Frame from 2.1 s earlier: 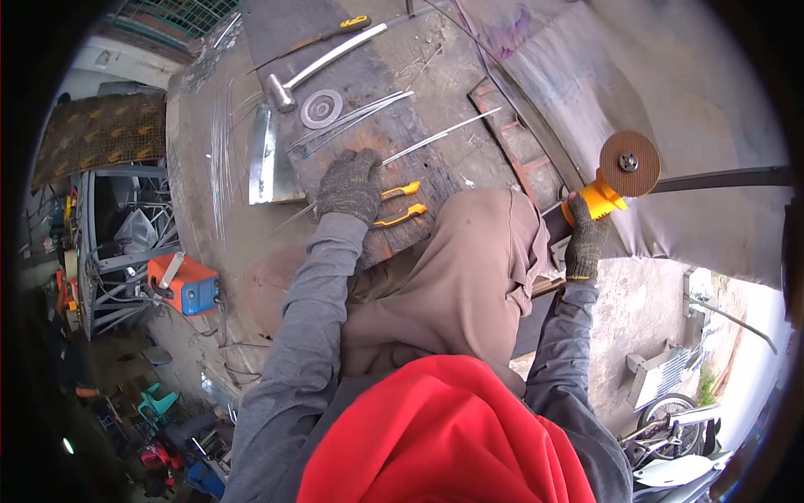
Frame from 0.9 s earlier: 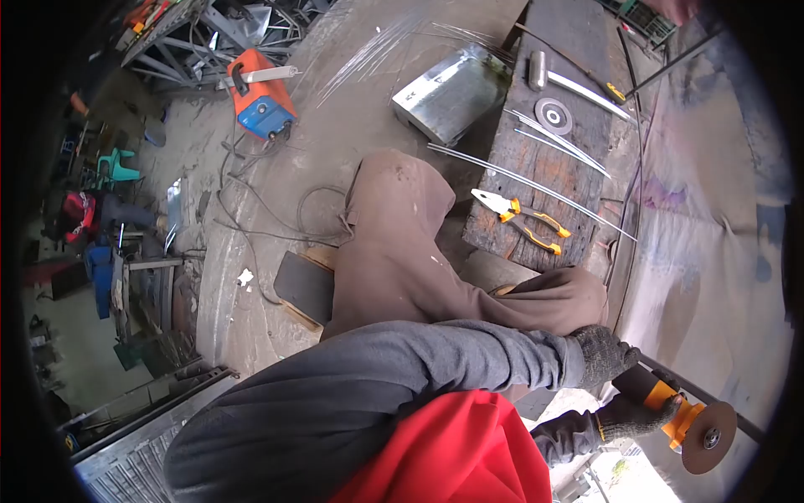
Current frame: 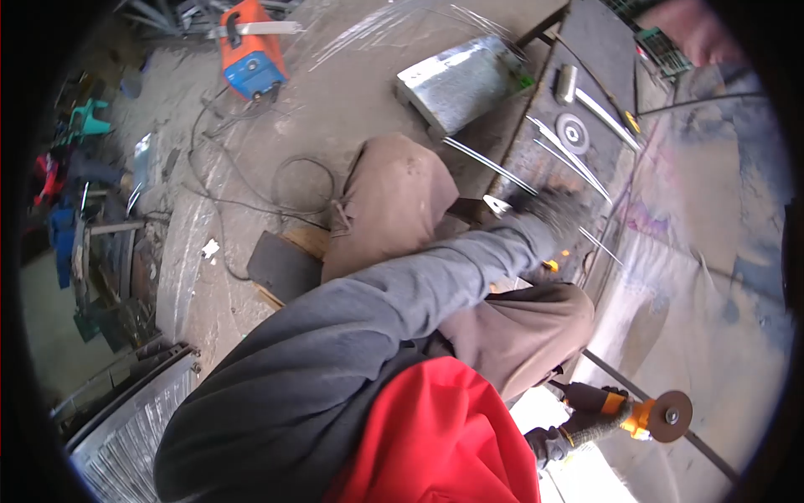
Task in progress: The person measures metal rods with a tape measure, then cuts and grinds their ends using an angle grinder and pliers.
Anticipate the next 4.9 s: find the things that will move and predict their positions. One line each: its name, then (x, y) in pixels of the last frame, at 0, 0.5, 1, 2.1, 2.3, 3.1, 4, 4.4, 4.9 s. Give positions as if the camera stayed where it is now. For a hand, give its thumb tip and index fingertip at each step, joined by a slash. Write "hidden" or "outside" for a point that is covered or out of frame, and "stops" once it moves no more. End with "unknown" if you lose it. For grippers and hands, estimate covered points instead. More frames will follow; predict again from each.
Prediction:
yellow and black angle grinder: (629, 414) (621, 390) (617, 383) (613, 318) (604, 307) (592, 299) (592, 298) (589, 299) (596, 296)
left hand: (577, 232)/(583, 212) (569, 224)/(572, 212) stops
right hand: (630, 402)/(621, 392) (612, 381)/(620, 382) (603, 373)/(604, 372) (594, 321)/(607, 316) (588, 309)/(600, 304) (577, 301)/(588, 297) stops

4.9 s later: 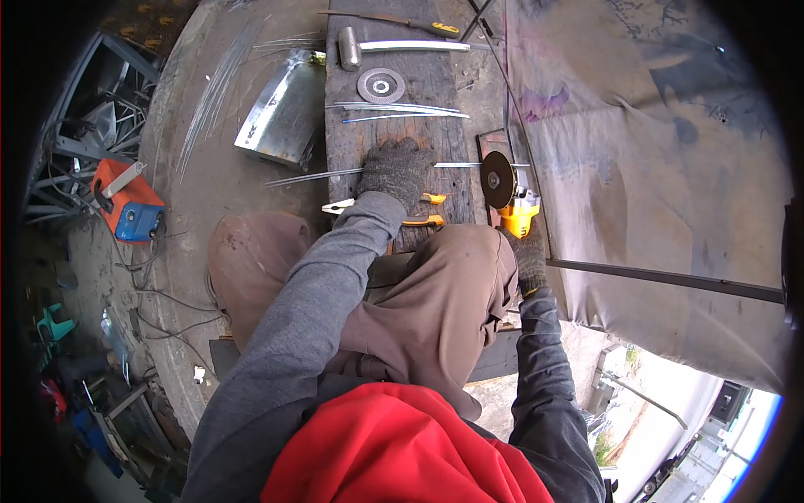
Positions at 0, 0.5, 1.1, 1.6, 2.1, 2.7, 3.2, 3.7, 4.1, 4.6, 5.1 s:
left hand: (421, 168)/(427, 158) (422, 168)/(426, 158) (434, 191)/(432, 171) (454, 163)/(450, 155) (446, 172)/(456, 161) (446, 180)/(456, 162) (445, 172)/(454, 163) (447, 175)/(456, 164) (445, 181)/(451, 162) (446, 178)/(455, 163) (444, 171)/(453, 163)

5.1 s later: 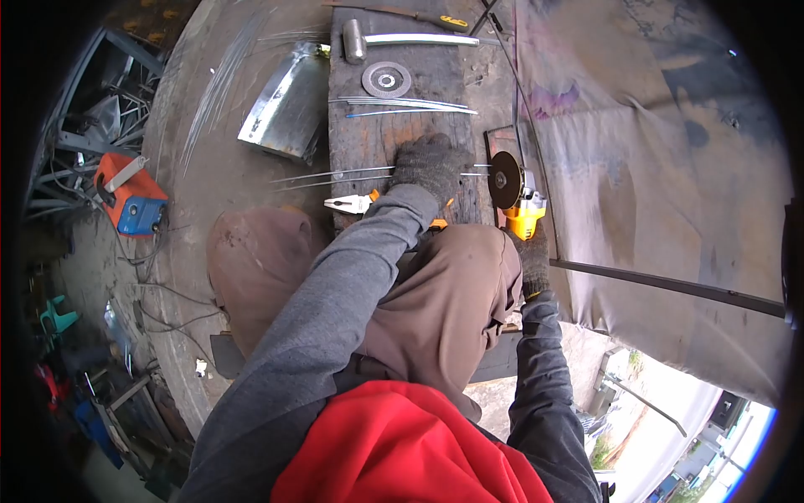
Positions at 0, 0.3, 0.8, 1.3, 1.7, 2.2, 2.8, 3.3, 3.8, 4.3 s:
yellow and black angle grinder: (523, 215) (527, 217) (563, 234) (590, 212) (582, 215) (554, 222) (483, 228) (477, 227) (481, 234) (483, 235)
left hand: (450, 169)/(460, 160) (452, 172)/(459, 160) (478, 167)/(478, 153) (528, 235)/(516, 207) (526, 229)/(515, 207) (510, 215)/(512, 206) (236, 120)/(240, 117) (273, 110)/(273, 108) (289, 109)/(286, 107) (300, 105)/(297, 103)
right hand: (502, 228)/(519, 215) (507, 229)/(521, 218) (548, 231)/(558, 229) (597, 201)/(588, 199) (593, 204)/(575, 199) (545, 217)/(540, 219) (479, 222)/(472, 228) (474, 226)/(465, 235) (473, 245)/(484, 236) (478, 251)/(491, 242)

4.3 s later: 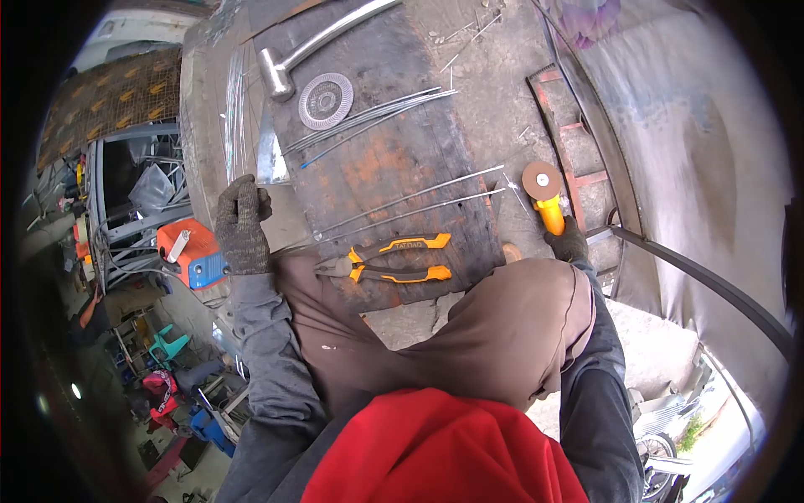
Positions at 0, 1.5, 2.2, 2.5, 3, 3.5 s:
left hand: (246, 187)/(249, 177) (185, 253)/(190, 239) (123, 499)/(103, 478) (114, 465)/(94, 438) (505, 432)/(529, 406) (598, 344)/(603, 312)
right hand: (545, 236)/(563, 219) (630, 318)/(648, 281) (658, 404)/(693, 347) (577, 359)/(597, 330) (540, 419)/(549, 399) (554, 375)/(568, 350)

